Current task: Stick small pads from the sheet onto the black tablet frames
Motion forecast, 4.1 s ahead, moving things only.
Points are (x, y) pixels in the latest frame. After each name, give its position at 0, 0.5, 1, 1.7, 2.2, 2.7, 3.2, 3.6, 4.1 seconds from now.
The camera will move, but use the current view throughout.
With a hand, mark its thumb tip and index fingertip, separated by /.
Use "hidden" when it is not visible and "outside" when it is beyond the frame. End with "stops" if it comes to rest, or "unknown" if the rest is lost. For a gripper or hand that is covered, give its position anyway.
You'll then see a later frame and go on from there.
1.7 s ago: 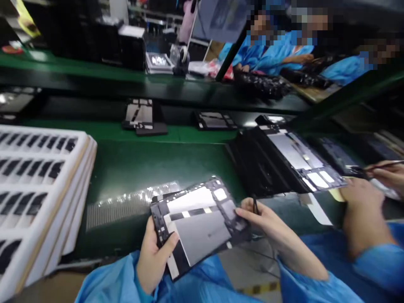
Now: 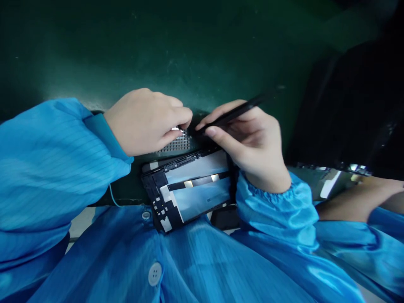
black tweezers: (235, 112) (209, 182) (233, 118) (226, 177) (236, 122) (235, 121) (273, 160) (239, 127) (235, 128)
left hand: (175, 131)/(174, 130) (177, 128)/(170, 129) (177, 125)/(173, 129) (175, 126)/(175, 127) (176, 125)/(174, 128) (180, 123)/(174, 128) (184, 125)/(171, 127) (181, 125)/(173, 128) (180, 125)/(173, 128)
right hand: (203, 139)/(205, 131) (180, 180)/(182, 173) (201, 136)/(201, 129) (189, 175)/(196, 169) (204, 142)/(205, 132) (205, 140)/(207, 134) (229, 154)/(237, 150) (206, 145)/(208, 136) (201, 145)/(203, 140)

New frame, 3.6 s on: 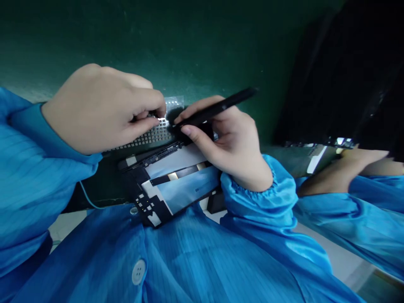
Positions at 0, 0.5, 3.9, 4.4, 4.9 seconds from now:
black tablet frame: hidden hidden hidden outside (199, 195)
left hand: (154, 113)/(150, 118) (152, 113)/(151, 117) (141, 89)/(127, 85) outside/(97, 75) (157, 174)/(142, 145)

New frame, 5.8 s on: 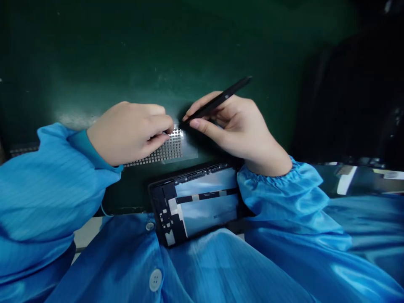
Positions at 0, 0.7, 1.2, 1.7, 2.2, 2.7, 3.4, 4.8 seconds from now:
black tweezers: (217, 100) (223, 195) (214, 119) (243, 140) (234, 203) (219, 124) (282, 187) (303, 171)
left hand: (165, 133)/(164, 135) (168, 138)/(168, 134) (163, 140)/(166, 138) (167, 139)/(167, 141) (171, 139)/(166, 141) (167, 138)/(166, 139) (170, 139)/(168, 136) (174, 142)/(169, 136)
right hand: (184, 126)/(185, 117) (189, 189)/(192, 184) (183, 139)/(187, 130) (200, 153)/(203, 147) (197, 187)/(201, 183) (179, 144)/(189, 132) (249, 173)/(257, 169) (262, 159)/(269, 155)

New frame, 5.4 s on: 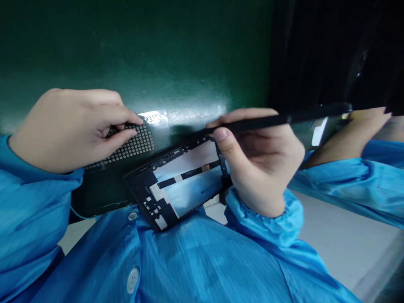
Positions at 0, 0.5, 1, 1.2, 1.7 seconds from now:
black tablet frame: (181, 178) (181, 178) (201, 178) (204, 176) (202, 173)
black tweezers: (275, 120) (177, 98) (296, 171) (282, 193) (274, 202)
left hand: (137, 125)/(138, 120) (132, 132)/(139, 127) (178, 187)/(161, 142) (179, 194)/(166, 147) (175, 189)/(164, 145)
right hand: (212, 130)/(215, 121) (143, 137)/(150, 122) (268, 170)/(268, 166) (254, 188)/(258, 185) (248, 192)/(253, 188)

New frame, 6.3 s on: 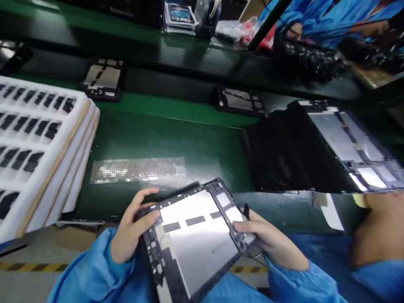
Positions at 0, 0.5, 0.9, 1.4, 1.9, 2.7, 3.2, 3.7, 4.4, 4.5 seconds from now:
black tablet frame: (194, 240) (185, 213) stops
black tweezers: (247, 212) (227, 168) (192, 156) (188, 159) (186, 194) (188, 162) (194, 188) (196, 178) (202, 166) (215, 173)
left hand: (157, 207)/(160, 197) (171, 168)/(173, 168) (167, 176)/(167, 174) (168, 175)/(169, 173) (168, 175)/(170, 173) (168, 174)/(170, 173) (167, 174)/(169, 174) (167, 173)/(169, 173) stops
right hand: (228, 221)/(227, 221) (214, 165)/(203, 174) (179, 165)/(179, 161) (176, 168)/(177, 166) (173, 197)/(172, 189) (176, 171)/(177, 169) (183, 188)/(183, 185) (178, 184)/(176, 178) (188, 172)/(188, 169) (201, 174)/(202, 171)

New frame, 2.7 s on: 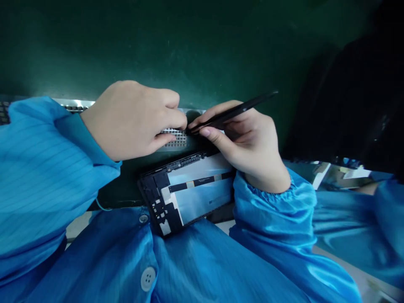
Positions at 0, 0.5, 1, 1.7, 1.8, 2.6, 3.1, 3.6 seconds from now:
black tweezers: (232, 112) (240, 178) (253, 159) (277, 129) (305, 149) (229, 126) (320, 119) (289, 159)
left hand: (170, 131)/(171, 126) (169, 130)/(169, 128) (170, 129)/(169, 126) (174, 128)/(170, 126) (178, 129)/(169, 126) (184, 128)/(169, 123) (188, 129)/(169, 122) (184, 131)/(168, 121)
right hand: (196, 132)/(196, 125) (208, 169)/(213, 166) (197, 158)/(198, 151) (225, 136)/(229, 130) (251, 142)/(259, 137) (199, 140)/(197, 135) (255, 126)/(257, 130) (243, 149)/(247, 144)

